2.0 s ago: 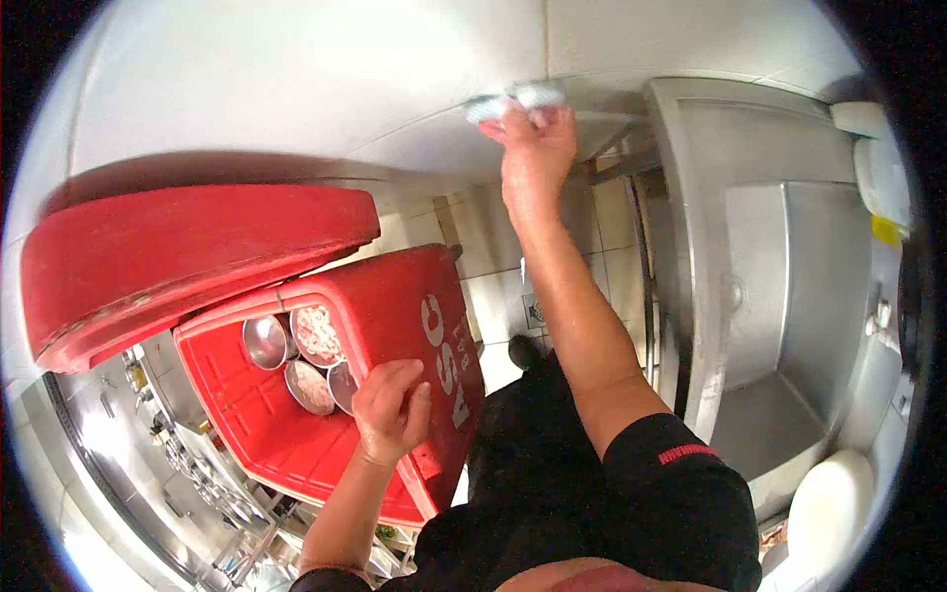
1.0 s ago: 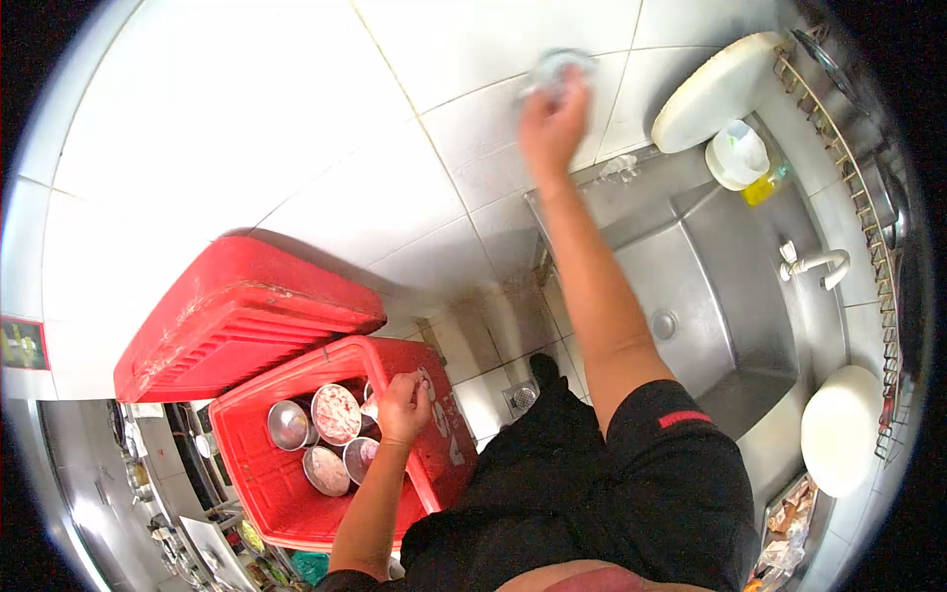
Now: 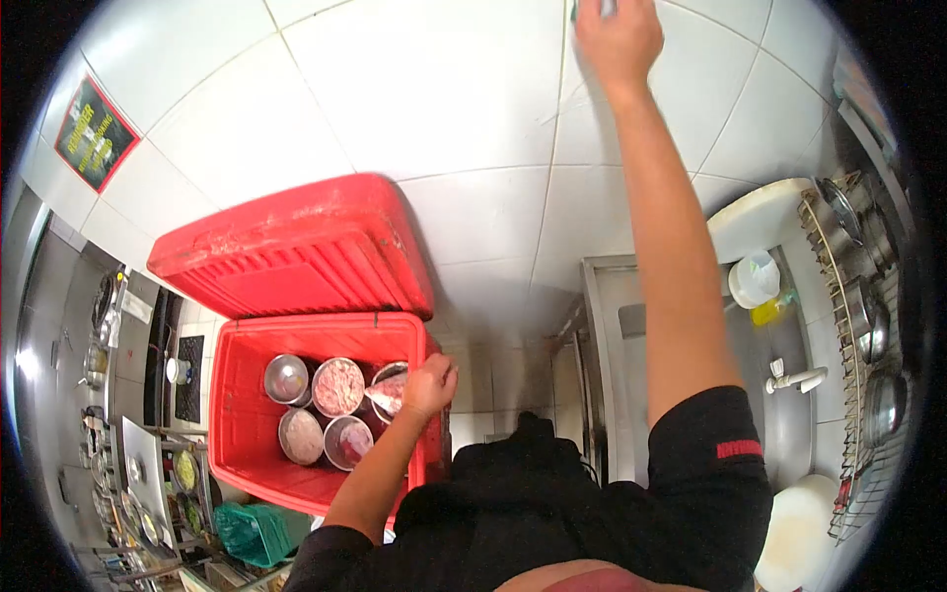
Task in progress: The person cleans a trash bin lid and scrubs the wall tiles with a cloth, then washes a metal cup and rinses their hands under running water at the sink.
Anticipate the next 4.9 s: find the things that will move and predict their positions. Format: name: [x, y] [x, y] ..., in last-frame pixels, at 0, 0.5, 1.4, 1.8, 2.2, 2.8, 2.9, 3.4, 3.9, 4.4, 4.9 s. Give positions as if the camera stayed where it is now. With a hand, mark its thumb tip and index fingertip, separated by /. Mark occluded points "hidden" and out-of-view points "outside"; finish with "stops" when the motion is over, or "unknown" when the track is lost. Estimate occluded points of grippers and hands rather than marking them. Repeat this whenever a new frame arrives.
blue-green scrubbing cloth: [598, 7] [660, 105] hidden hidden hidden hidden hidden hidden hidden [600, 369] [764, 276]
right hand: [575, 13]/outside [643, 118]/[656, 104] [554, 316]/[551, 312] [584, 442]/[587, 435] [556, 393]/[558, 388] [578, 437]/[582, 436] [583, 390]/[589, 390] [591, 469]/[594, 467] [573, 433]/[574, 427] [614, 383]/[616, 374] [786, 312]/[786, 308]

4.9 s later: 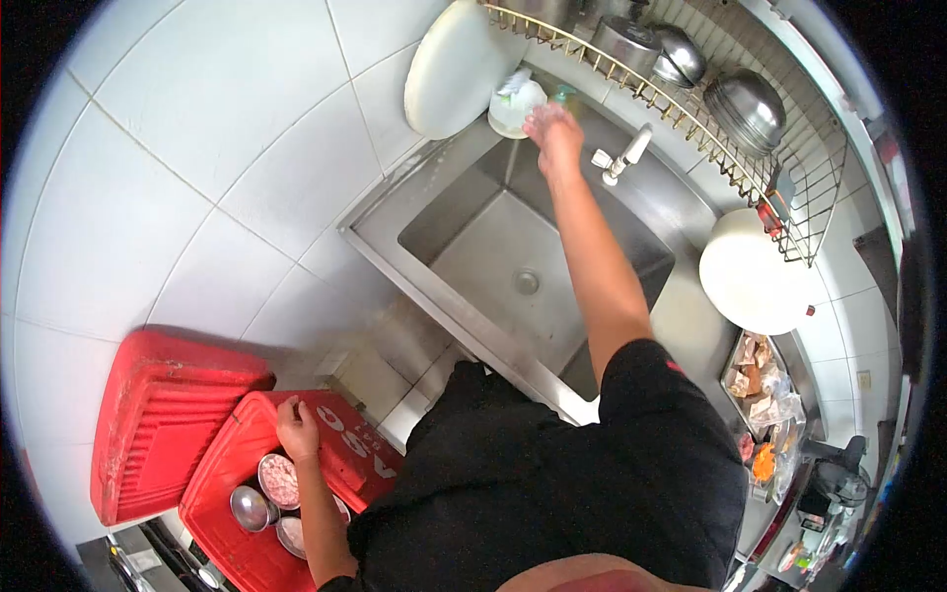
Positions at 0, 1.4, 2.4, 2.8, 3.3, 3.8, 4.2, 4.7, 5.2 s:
metal cup: [624, 44] [624, 44] [624, 44] [603, 21] [624, 25] [561, 231] [557, 258] [565, 244] [568, 231]
right hand: [546, 111]/[547, 108] [593, 197]/[584, 195] [654, 35]/[656, 33] [630, 14]/[627, 24] [632, 31]/[636, 27] [566, 247]/[564, 254] [556, 264]/[563, 264] [561, 251]/[573, 255] [562, 240]/[575, 245]

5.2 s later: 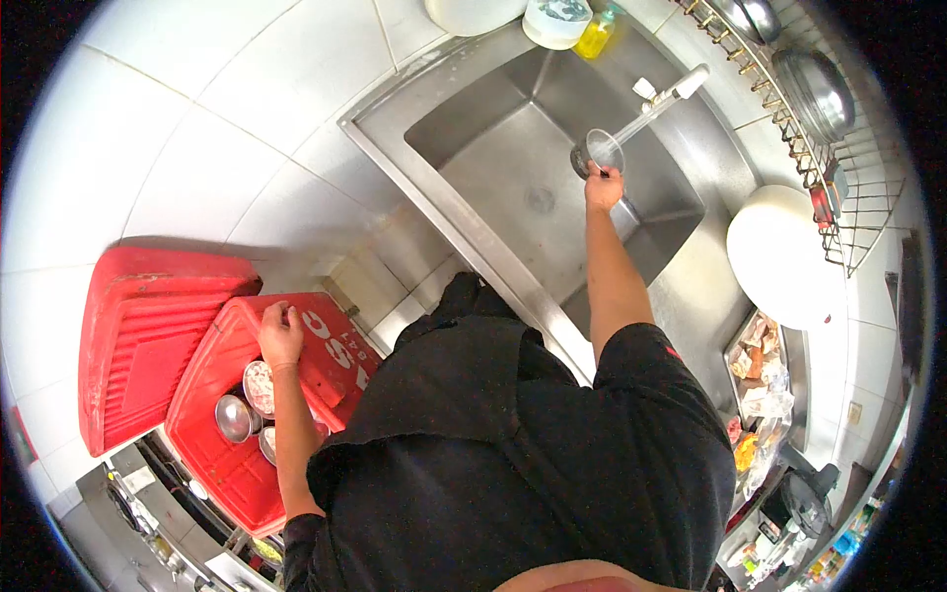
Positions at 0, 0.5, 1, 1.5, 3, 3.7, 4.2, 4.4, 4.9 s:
metal cup: [596, 154] [528, 155] [342, 109] [582, 135] outside [471, 283] [154, 55] [254, 141] [579, 168]
right hand: [588, 163]/[601, 170] [534, 176]/[544, 174] [370, 84]/[364, 112] [578, 137]/[580, 147] outside [458, 265]/[482, 260] [107, 107]/[150, 24] [230, 151]/[272, 120] [592, 168]/[587, 179]

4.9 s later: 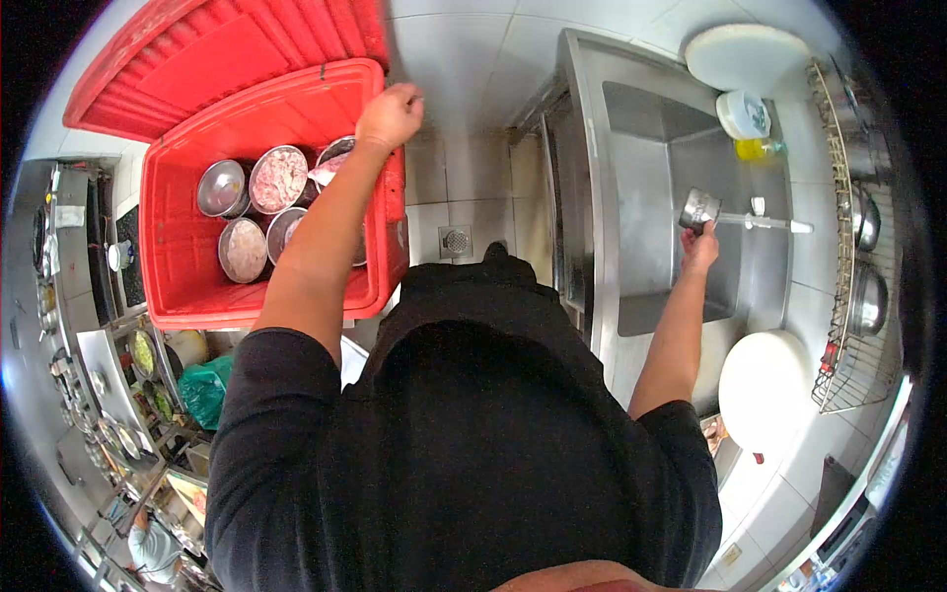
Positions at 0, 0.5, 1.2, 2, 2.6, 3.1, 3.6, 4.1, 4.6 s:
metal cup: [698, 212] [721, 218] [732, 218] [481, 179] [494, 228] [541, 228] [660, 153] [724, 208] [732, 217]
right hand: [709, 218]/[698, 222] [718, 225]/[720, 231] [738, 225]/[739, 231] [505, 181]/[508, 185] [498, 237]/[506, 241] [550, 226]/[541, 236] [671, 172]/[667, 176] [729, 211]/[726, 215] [731, 221]/[734, 231]

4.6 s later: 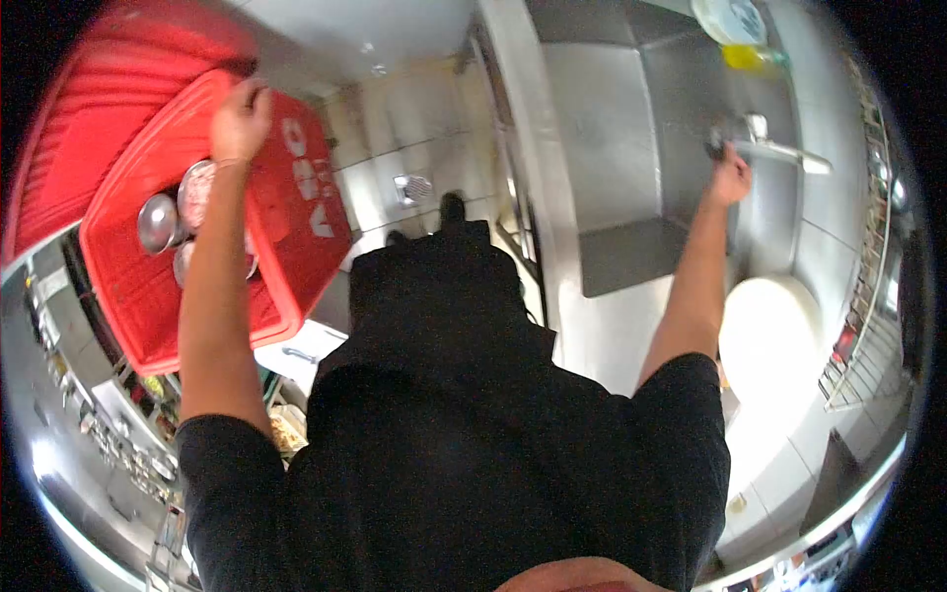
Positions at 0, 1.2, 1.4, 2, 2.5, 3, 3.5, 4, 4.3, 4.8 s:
metal cup: [725, 141] outside [708, 108] [714, 128] [737, 168] [411, 294] [476, 250] [502, 278] [489, 260] [690, 141]
left hand: [266, 89]/[262, 82] [284, 282]/[278, 262] [293, 293]/[288, 273] [293, 289]/[276, 265] [292, 296]/[274, 278] [293, 312]/[277, 297] [293, 310]/[279, 295] [295, 308]/[280, 294] [289, 311]/[277, 298] [290, 294]/[277, 278]
right hand: [724, 146]/[729, 158] outside [705, 112]/[718, 121] [718, 137]/[721, 150] [737, 190]/[738, 200] [441, 295]/[443, 298] [476, 266]/[488, 270] [519, 277]/[503, 280] [528, 281]/[522, 277] [696, 143]/[692, 148]

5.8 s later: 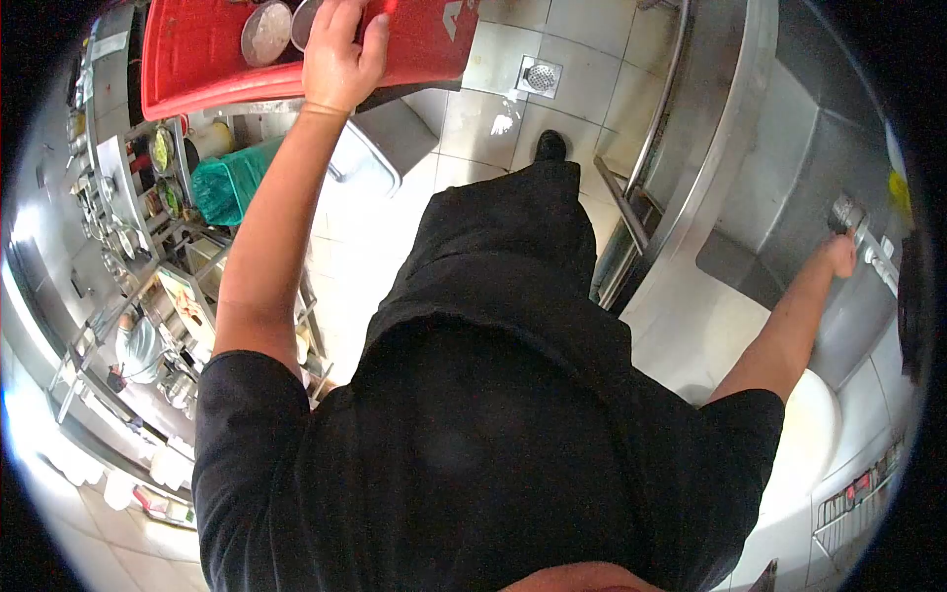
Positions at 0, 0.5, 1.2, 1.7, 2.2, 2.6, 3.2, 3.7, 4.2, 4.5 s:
metal cup: [846, 215] [852, 232] [494, 211] [329, 238] [364, 239] [318, 206] [467, 160] [854, 223] [852, 220] [848, 209]
grey-blue trash bin lid: [352, 167] [352, 167] [352, 167] [327, 171] [332, 172] [338, 172] [388, 166] [396, 168] [405, 167] [405, 167]
left hand: [379, 12]/outside [361, 27]/[361, 2] [353, 187]/[357, 181] [351, 183]/[350, 179] [332, 178]/[320, 177] [343, 184]/[336, 182] [376, 186]/[379, 169] [357, 213]/[347, 194] [383, 198]/[377, 179] [388, 202]/[383, 183]
right hand: [846, 230]/[847, 232] [850, 240]/[849, 250] [514, 254]/[517, 252] [328, 240]/[333, 222] [362, 240]/[370, 225] [303, 208]/[324, 187] [482, 191]/[488, 194] [846, 224]/[846, 245] [848, 225]/[848, 237] [846, 218]/[843, 226]

